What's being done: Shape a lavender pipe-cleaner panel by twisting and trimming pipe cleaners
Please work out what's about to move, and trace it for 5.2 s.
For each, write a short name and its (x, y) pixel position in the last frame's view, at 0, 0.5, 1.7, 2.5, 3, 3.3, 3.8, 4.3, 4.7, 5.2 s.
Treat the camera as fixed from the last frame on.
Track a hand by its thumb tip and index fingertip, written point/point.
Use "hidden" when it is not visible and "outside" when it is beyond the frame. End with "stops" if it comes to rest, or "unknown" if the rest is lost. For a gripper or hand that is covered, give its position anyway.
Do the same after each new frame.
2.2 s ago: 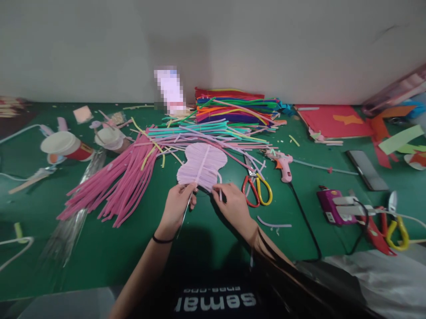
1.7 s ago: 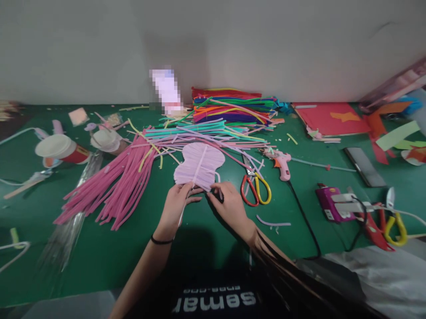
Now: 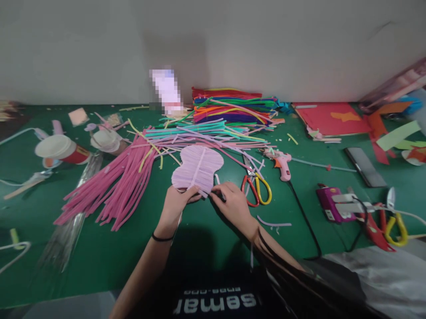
lavender pipe-cleaner panel: (198, 168) (198, 168) (197, 169) (204, 168) (205, 166) (212, 167) (195, 170) (187, 167) (191, 168) (192, 168)
left hand: (201, 187)/(198, 180) (201, 187)/(197, 179) (187, 181)/(193, 183) (189, 192)/(194, 201) (189, 196)/(192, 200) (209, 205)/(211, 190) (206, 198)/(208, 195) (204, 195)/(206, 197) (206, 198)/(210, 199) (206, 199)/(208, 195)
right hand: (212, 194)/(213, 193) (211, 196)/(211, 194) (225, 191)/(216, 184) (210, 191)/(203, 193) (206, 204)/(198, 200) (214, 196)/(208, 194) (215, 196)/(209, 199) (215, 197)/(210, 198) (217, 198)/(213, 198) (214, 196)/(209, 198)

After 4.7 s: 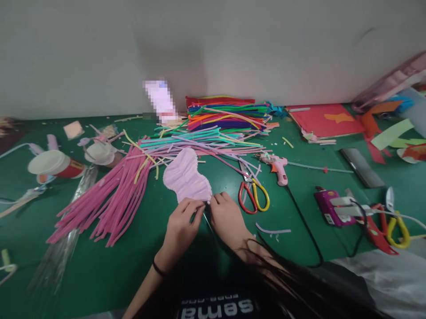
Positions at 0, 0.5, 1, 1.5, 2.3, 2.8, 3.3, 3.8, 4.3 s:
left hand: (202, 209)/(206, 209) (203, 209)/(204, 205) (194, 211)/(199, 208) (192, 204)/(193, 199) (193, 199)/(195, 197) (191, 205)/(190, 201) (193, 203)/(195, 202) (192, 203)/(195, 199) (180, 208)/(181, 208)
right hand: (214, 207)/(210, 207) (211, 206)/(206, 208) (214, 205)/(210, 195) (210, 199)/(205, 198) (206, 196)/(200, 195) (203, 198)/(200, 196) (201, 204)/(196, 202) (198, 204)/(196, 203) (199, 200)/(198, 201)

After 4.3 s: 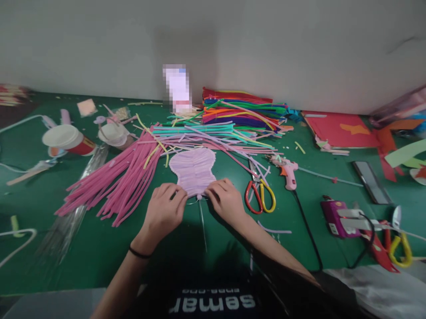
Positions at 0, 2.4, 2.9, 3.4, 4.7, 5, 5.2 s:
lavender pipe-cleaner panel: (194, 170) (174, 158) (166, 164) (159, 159) (174, 160) stops
left hand: (187, 198)/(188, 198) (203, 191)/(190, 176) (209, 192)/(196, 183) (206, 193)/(187, 177) (205, 197)/(196, 179) stops
right hand: (207, 192)/(205, 194) (215, 188)/(217, 189) (211, 182)/(212, 184) (212, 188)/(215, 188) (213, 194)/(212, 192) (213, 201)/(208, 194) (214, 200)/(219, 196)

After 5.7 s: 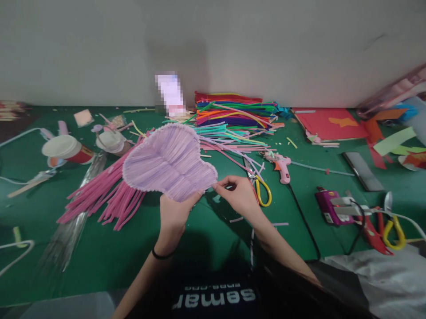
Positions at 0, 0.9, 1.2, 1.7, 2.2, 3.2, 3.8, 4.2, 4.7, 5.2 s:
lavender pipe-cleaner panel: (169, 162) (172, 165) (172, 165) (173, 165) (177, 167) (173, 177) (181, 218) stops
right hand: (214, 186)/(216, 189) (216, 190)/(212, 192) (219, 188)/(215, 187) (218, 183)/(216, 185) (219, 182)/(217, 183) (213, 188)/(213, 188) (206, 201)/(208, 195) (210, 202)/(208, 193) (210, 201)/(212, 191) (209, 187)/(210, 193)

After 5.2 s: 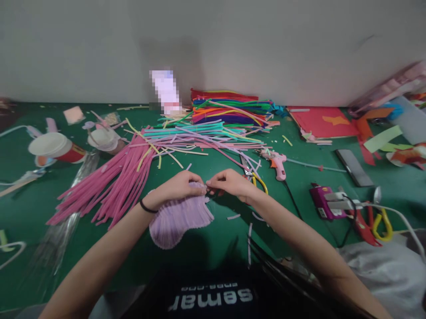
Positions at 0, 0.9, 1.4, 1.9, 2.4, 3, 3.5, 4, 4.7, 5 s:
lavender pipe-cleaner panel: (180, 216) (177, 217) (177, 220) (202, 222) (198, 226) (200, 223) (206, 223) stops
left hand: (206, 192)/(205, 194) (204, 193)/(203, 193) (201, 192)/(200, 192) (201, 193)/(199, 186) (205, 194)/(202, 196) stops
right hand: (206, 185)/(208, 191) (203, 189)/(206, 192) (205, 189)/(205, 190) (212, 189)/(211, 188) (212, 194)/(213, 195) (214, 192)/(214, 191) (209, 193)/(209, 196) (209, 193)/(209, 192) (214, 196)/(213, 194) (217, 189)/(215, 188)

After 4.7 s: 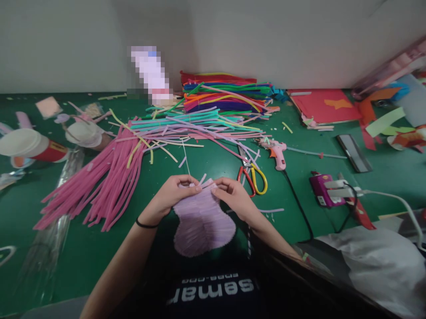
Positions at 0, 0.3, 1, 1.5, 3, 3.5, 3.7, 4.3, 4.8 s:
lavender pipe-cleaner panel: (202, 221) (203, 221) (200, 230) (199, 236) stops
left hand: (203, 188)/(199, 189) (203, 187)/(199, 189) (204, 193)/(202, 193) (199, 198)/(198, 201) (207, 195)/(205, 195) (201, 207)/(207, 196) (195, 208)/(202, 197) (201, 203)/(201, 200) (203, 202)/(203, 199)
right hand: (210, 191)/(210, 188) (214, 184)/(212, 182) (209, 192)/(207, 187) (203, 197)/(204, 198) (207, 194)/(209, 191) stops

